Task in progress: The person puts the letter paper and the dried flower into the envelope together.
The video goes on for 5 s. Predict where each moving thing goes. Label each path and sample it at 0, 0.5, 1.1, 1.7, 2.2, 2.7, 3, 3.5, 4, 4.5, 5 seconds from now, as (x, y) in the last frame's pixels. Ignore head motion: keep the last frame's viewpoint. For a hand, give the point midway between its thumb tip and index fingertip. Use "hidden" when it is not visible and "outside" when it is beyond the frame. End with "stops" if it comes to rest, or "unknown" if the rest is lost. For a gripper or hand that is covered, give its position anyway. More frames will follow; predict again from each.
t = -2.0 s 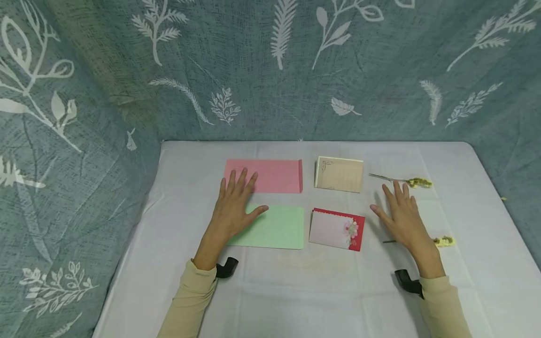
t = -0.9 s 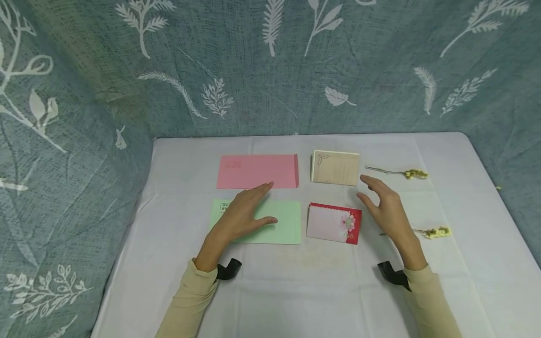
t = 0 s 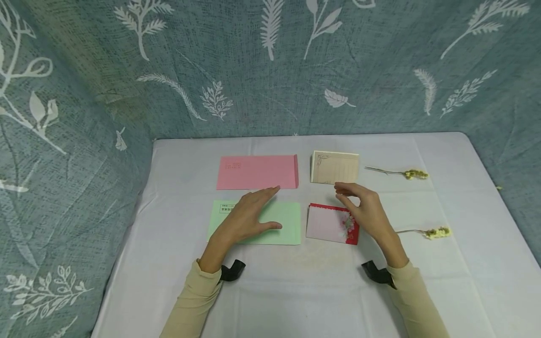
left hand: (270, 207) (270, 208) (274, 212) (281, 221) (279, 223) (282, 225) unknown
right hand: (324, 191) (312, 194) (299, 201) (289, 211) (287, 215) (285, 216) (286, 216) (283, 218) stops

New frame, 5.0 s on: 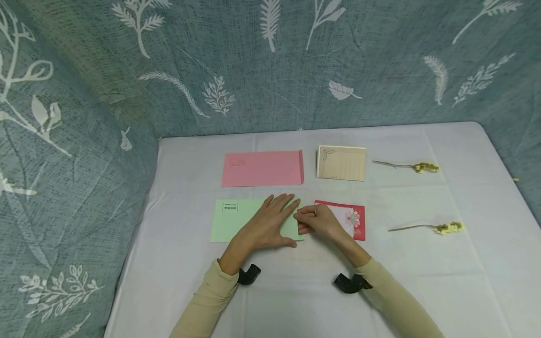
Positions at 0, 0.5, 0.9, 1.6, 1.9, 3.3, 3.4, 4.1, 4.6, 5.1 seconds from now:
right hand: (284, 215) (283, 213) (284, 211) (285, 210) (285, 209) (311, 196) (317, 195) (350, 195) (354, 207) (352, 216)

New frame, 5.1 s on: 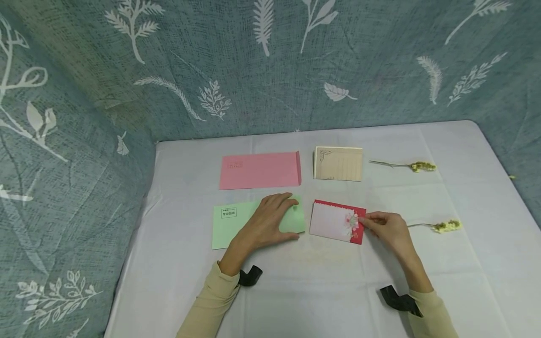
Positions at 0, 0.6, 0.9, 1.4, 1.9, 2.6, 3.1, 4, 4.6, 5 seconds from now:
red floral letter paper: (337, 222) (344, 217) (346, 217) (348, 216) (345, 217) (341, 214) (331, 213) (324, 216) (320, 216) (318, 217)
right hand: (349, 218) (354, 210) (357, 208) (358, 207) (357, 204) (352, 207) (343, 208) (335, 209) (330, 208) (328, 207)

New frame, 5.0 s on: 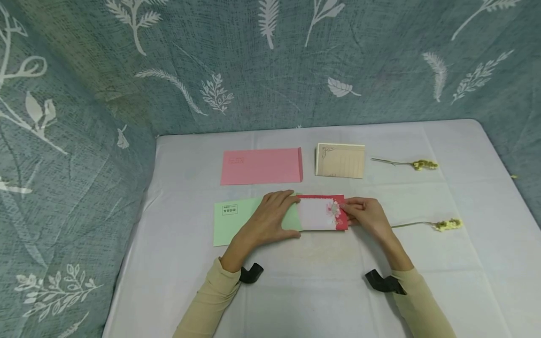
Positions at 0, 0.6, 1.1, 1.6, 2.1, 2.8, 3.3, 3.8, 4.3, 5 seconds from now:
red floral letter paper: (320, 213) (312, 211) (305, 211) (309, 211) (307, 213) (304, 217) (304, 220) (304, 220) hidden hidden
right hand: (330, 203) (323, 203) (317, 202) (312, 202) (304, 205) (297, 210) (293, 211) (292, 210) (292, 210) (295, 214)

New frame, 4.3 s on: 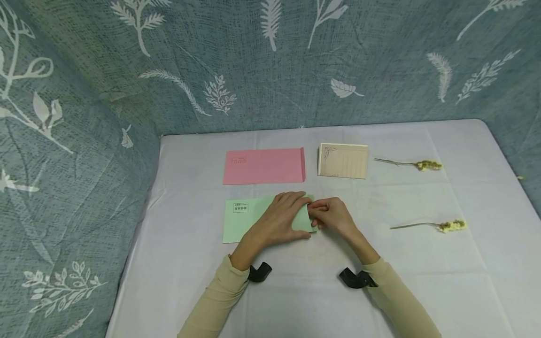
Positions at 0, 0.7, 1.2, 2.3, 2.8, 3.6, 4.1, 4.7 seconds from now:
yellow dried flower: (436, 224) (436, 224) (436, 224) (436, 224) (436, 224) (426, 241) (429, 227) (430, 212)
right hand: (296, 208) (299, 212) (322, 203) (410, 193) (428, 204) (436, 226) (429, 224) (429, 214)

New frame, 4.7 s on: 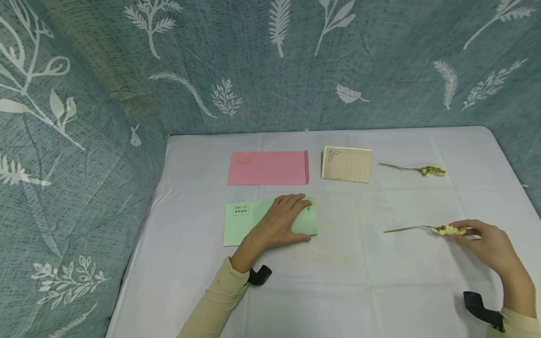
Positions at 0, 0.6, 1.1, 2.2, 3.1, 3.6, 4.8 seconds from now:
yellow dried flower: (432, 228) (432, 229) (424, 223) (386, 203) (364, 208) (346, 211) (322, 205)
right hand: (434, 229) (434, 231) (429, 223) (388, 206) (366, 209) (353, 209) (324, 203)

